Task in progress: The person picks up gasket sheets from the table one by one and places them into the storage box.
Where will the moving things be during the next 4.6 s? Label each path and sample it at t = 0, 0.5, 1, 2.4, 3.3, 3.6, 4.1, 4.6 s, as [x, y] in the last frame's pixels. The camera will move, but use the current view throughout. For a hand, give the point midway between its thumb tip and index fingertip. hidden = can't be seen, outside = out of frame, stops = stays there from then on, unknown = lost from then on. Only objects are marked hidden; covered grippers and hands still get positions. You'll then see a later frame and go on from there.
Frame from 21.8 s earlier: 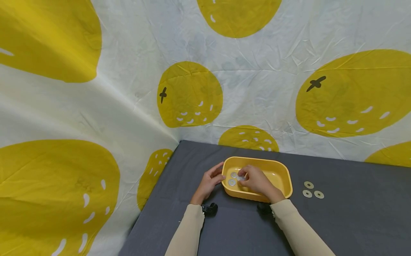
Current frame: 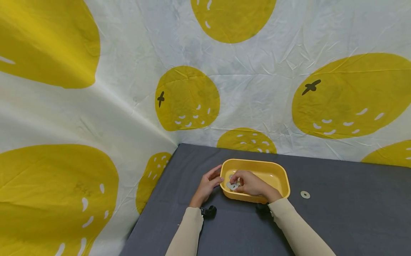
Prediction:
right hand: [237, 188] [237, 187] [251, 178] [309, 191] [309, 197] [310, 196] [310, 196] [307, 193]

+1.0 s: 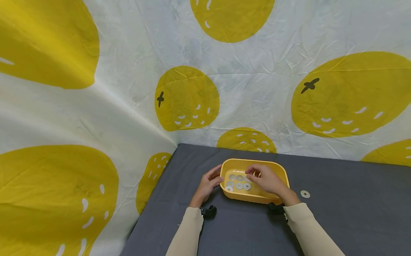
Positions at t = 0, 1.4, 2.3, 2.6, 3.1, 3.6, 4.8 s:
silver metal washer: [305, 194] [305, 194] [304, 194] [305, 194] [305, 192] [305, 189] [300, 184]
right hand: [251, 177] [310, 190] [309, 195] [310, 195] [310, 194] [307, 191] [303, 188]

